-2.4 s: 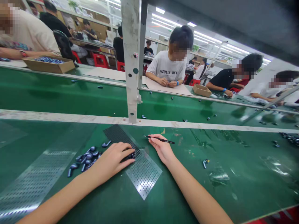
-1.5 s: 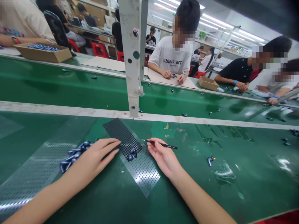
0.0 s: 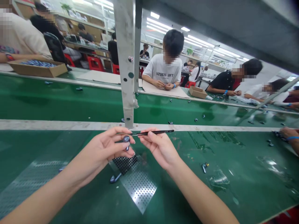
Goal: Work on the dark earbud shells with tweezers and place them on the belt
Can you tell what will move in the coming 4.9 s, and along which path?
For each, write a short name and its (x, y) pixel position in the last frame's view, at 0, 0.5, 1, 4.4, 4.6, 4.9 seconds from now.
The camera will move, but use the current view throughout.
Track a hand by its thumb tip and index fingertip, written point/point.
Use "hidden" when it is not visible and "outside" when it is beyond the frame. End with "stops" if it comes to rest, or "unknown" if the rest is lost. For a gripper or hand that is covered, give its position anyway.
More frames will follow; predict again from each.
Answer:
black tweezers: (154, 133) (165, 111) (165, 115) (184, 128) (185, 148) (171, 166)
dark blue earbud shell: (127, 141) (132, 125) (131, 124) hidden (132, 122) (131, 122)
left hand: (136, 144)/(132, 136) (137, 130)/(137, 123) (136, 128)/(133, 122) unknown
right hand: (147, 131)/(146, 131) (156, 108)/(157, 114) (149, 112)/(153, 119) (148, 125)/(150, 127) (142, 132)/(142, 137) (139, 140)/(136, 146)

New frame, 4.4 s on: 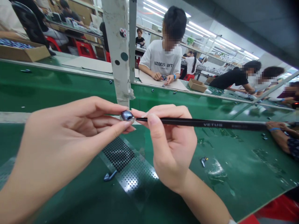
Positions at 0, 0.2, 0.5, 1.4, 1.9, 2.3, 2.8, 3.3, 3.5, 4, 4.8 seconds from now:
black tweezers: (196, 123) (199, 151) (179, 174) hidden hidden (199, 173) (168, 150) (155, 166) (156, 163) (153, 162) (151, 173)
dark blue earbud shell: hidden (125, 115) (124, 114) (123, 115) (123, 116) (98, 139) (78, 157) stops
dark blue earbud shell: (109, 176) (109, 176) (109, 176) (109, 176) (109, 176) (109, 176) (109, 176) (111, 176) (111, 177) (114, 179) (126, 166)
right hand: (147, 118)/(149, 121) (139, 128)/(139, 136) (135, 138)/(130, 148) unknown

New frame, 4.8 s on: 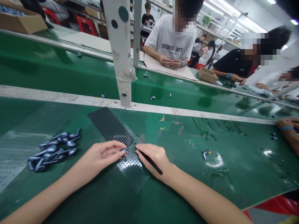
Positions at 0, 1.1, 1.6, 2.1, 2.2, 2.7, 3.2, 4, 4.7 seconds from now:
black tweezers: (149, 160) (159, 137) (161, 108) (169, 71) (166, 52) (179, 64) hidden hidden hidden
dark blue earbud shell: (124, 151) (122, 153) (108, 112) (116, 63) (114, 63) hidden hidden hidden hidden
left hand: (128, 153)/(126, 151) (129, 152)/(128, 146) (127, 119)/(126, 107) (133, 85)/(128, 73) (130, 87)/(124, 73) (115, 85)/(113, 70) (104, 77)/(91, 53) (105, 75)/(93, 55) (102, 83)/(82, 53)
right hand: (137, 153)/(130, 149) (143, 136)/(142, 133) (140, 101)/(142, 96) (140, 51)/(149, 48) (135, 31)/(147, 34) (146, 46)/(154, 49) unknown

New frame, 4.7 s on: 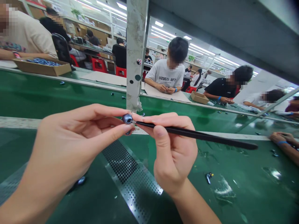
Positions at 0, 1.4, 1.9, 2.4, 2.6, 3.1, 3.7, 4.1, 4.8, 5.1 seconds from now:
black tweezers: (192, 134) (192, 169) (191, 163) (163, 160) (156, 175) (158, 176) (158, 183) (155, 188) (162, 162) (162, 161)
dark blue earbud shell: (127, 119) (121, 118) (122, 118) (79, 173) (81, 171) stops
left hand: (131, 126)/(124, 112) (125, 124)/(116, 112) (126, 125)/(117, 111) (79, 167)/(84, 166) (82, 175)/(90, 168) (128, 188)/(134, 165) (126, 189)/(134, 165) (126, 188)/(134, 164) (95, 127)/(94, 119) (96, 112)/(92, 108)
right hand: (158, 127)/(153, 127) (145, 145)/(137, 147) (145, 140)/(133, 142) (147, 162)/(141, 164) (139, 174)/(133, 174) (145, 177)/(139, 173) (145, 179)/(139, 175) (143, 181)/(135, 173) (149, 161)/(148, 158) (149, 160)/(148, 158)

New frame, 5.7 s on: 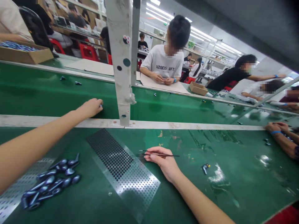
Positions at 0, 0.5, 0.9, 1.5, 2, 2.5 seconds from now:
black tweezers: (161, 154) (168, 161) (175, 163) (172, 160) (167, 157) (159, 124)
dark blue earbud shell: hidden hidden hidden (139, 158) (136, 171) (118, 126)
dark blue earbud shell: (101, 106) (90, 111) (97, 133) (140, 158) stops
left hand: (106, 109)/(104, 105) (98, 112)/(95, 110) (103, 134)/(99, 135) (142, 157)/(139, 153) (136, 168)/(131, 162) (127, 133)/(120, 128)
right hand: (148, 157)/(147, 151) (164, 161)/(160, 158) (167, 166)/(163, 161) (164, 163)/(163, 154) (164, 157)/(158, 153) (154, 118)/(148, 121)

